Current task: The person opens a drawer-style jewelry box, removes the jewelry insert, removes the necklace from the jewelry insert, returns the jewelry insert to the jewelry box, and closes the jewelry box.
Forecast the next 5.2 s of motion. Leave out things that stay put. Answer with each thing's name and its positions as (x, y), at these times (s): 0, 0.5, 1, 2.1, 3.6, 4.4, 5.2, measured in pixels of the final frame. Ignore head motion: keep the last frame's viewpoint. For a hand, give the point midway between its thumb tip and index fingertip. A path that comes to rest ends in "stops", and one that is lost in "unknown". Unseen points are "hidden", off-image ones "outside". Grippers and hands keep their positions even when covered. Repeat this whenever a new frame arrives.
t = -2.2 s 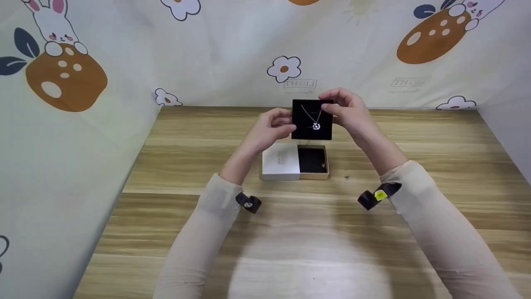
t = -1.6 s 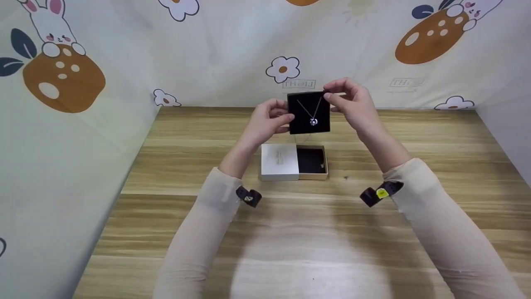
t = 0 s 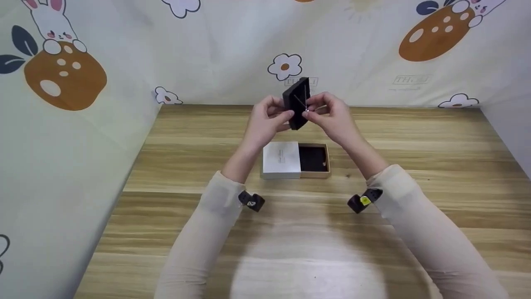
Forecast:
black foam jewelry insert: (296, 103) (299, 103) (294, 104) (290, 103) (285, 106) (282, 105) (278, 105)
silver pendant necklace: (304, 106) (305, 107) (303, 108) (305, 111) (305, 114) (303, 115) (300, 116)
left hand: (287, 112) (287, 114) (280, 113) (273, 114) (266, 117) (263, 116) (258, 114)
right hand: (303, 111) (303, 115) (301, 116) (304, 118) (310, 121) stops

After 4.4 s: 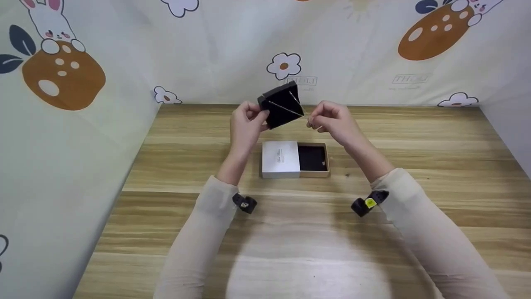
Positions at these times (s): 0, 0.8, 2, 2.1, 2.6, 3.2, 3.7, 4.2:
black foam jewelry insert: (281, 105) (278, 105) (285, 108) (285, 109) (274, 113) (263, 111) (260, 111) (266, 112)
silver pendant necklace: (302, 115) (299, 115) (300, 123) (300, 124) (295, 124) (294, 119) (293, 117) (294, 123)
left hand: (262, 115) (258, 114) (271, 114) (270, 116) (258, 116) (247, 115) (244, 115) (250, 116)
right hand: (310, 122) (311, 124) (303, 130) (303, 131) (304, 133) (307, 133) (309, 133) (304, 136)

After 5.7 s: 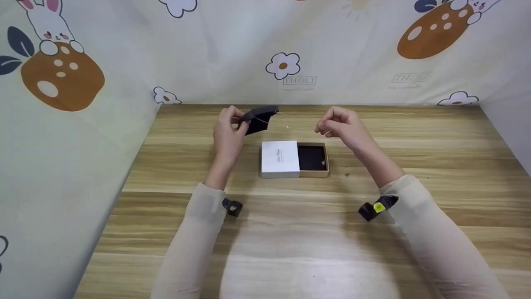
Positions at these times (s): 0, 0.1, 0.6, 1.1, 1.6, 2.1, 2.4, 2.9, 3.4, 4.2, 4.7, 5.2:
black foam jewelry insert: (258, 118) (258, 118) (258, 118) (257, 119) (254, 121) (254, 121) (253, 121) (252, 123) (251, 124) (249, 125) stops
silver pendant necklace: (294, 124) (294, 123) (299, 123) (300, 122) (301, 123) (303, 122) (304, 121) (305, 117) (307, 114) (310, 110) (310, 108) (349, 117)
left hand: (243, 122) (243, 122) (245, 122) (244, 124) (242, 125) (242, 126) (241, 126) (240, 127) (240, 128) (237, 130) stops
right hand: (319, 127) (319, 126) (322, 123) (323, 122) (324, 120) (325, 117) (327, 116) (331, 112) (335, 108) (340, 106) (340, 105) (346, 101)

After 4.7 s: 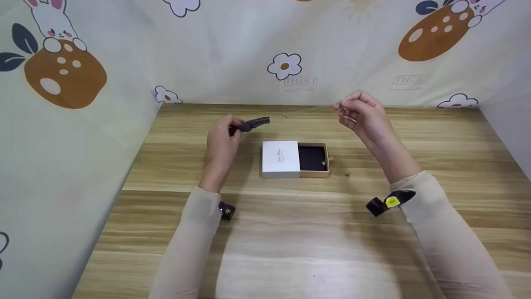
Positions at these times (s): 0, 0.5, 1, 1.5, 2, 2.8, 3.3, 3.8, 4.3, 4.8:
black foam jewelry insert: (250, 125) (247, 125) (248, 124) (248, 124) (248, 120) (251, 110) (253, 109) (256, 110) (258, 110) (262, 110)
silver pendant necklace: (312, 108) (350, 118) (341, 119) (341, 113) (361, 112) (374, 110) (392, 107) (391, 110) (391, 117) (397, 128)
left hand: (238, 130) (236, 130) (236, 130) (237, 129) (237, 124) (238, 114) (241, 113) (243, 113) (244, 114) (249, 114)
right hand: (341, 105) (347, 102) (354, 100) (363, 96) (375, 92) (394, 89) (406, 87) (408, 92) (407, 102) (413, 112)

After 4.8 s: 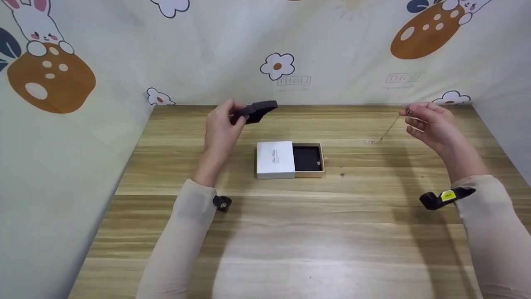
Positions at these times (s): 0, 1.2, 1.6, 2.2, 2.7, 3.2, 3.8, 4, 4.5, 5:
black foam jewelry insert: (255, 111) (256, 115) (259, 115) (261, 116) (262, 117) (265, 117) (279, 117) (283, 118) (290, 121) (295, 125)
silver pendant necklace: (391, 127) (384, 145) stops
left hand: (242, 115) (243, 118) (245, 120) (246, 120) (247, 121) (251, 120) (264, 117) (268, 118) (272, 120) (278, 124)
right hand: (406, 111) (393, 144) (392, 157) (397, 157) (398, 155) (393, 149) (372, 140) (364, 139) (341, 138) (323, 134)

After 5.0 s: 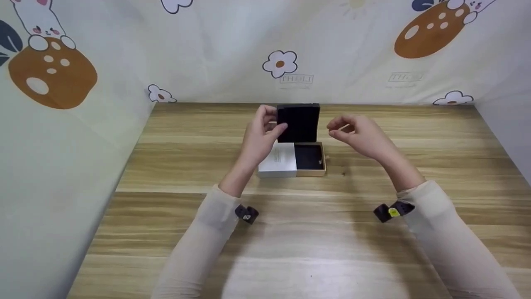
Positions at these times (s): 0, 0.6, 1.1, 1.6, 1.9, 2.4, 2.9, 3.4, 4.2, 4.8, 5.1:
black foam jewelry insert: (298, 123) (305, 128) (307, 131) (310, 129) (312, 129) (316, 134) (319, 138) (319, 145) (316, 150) (312, 152) (310, 153)
left hand: (280, 121) (287, 127) (288, 130) (284, 131) (283, 133) (283, 143) (281, 150) (277, 157) stops
right hand: (325, 132) (318, 131) (319, 131) (322, 130) (324, 129) (328, 135) (330, 139) (329, 144) (326, 142) (320, 146) (319, 148)

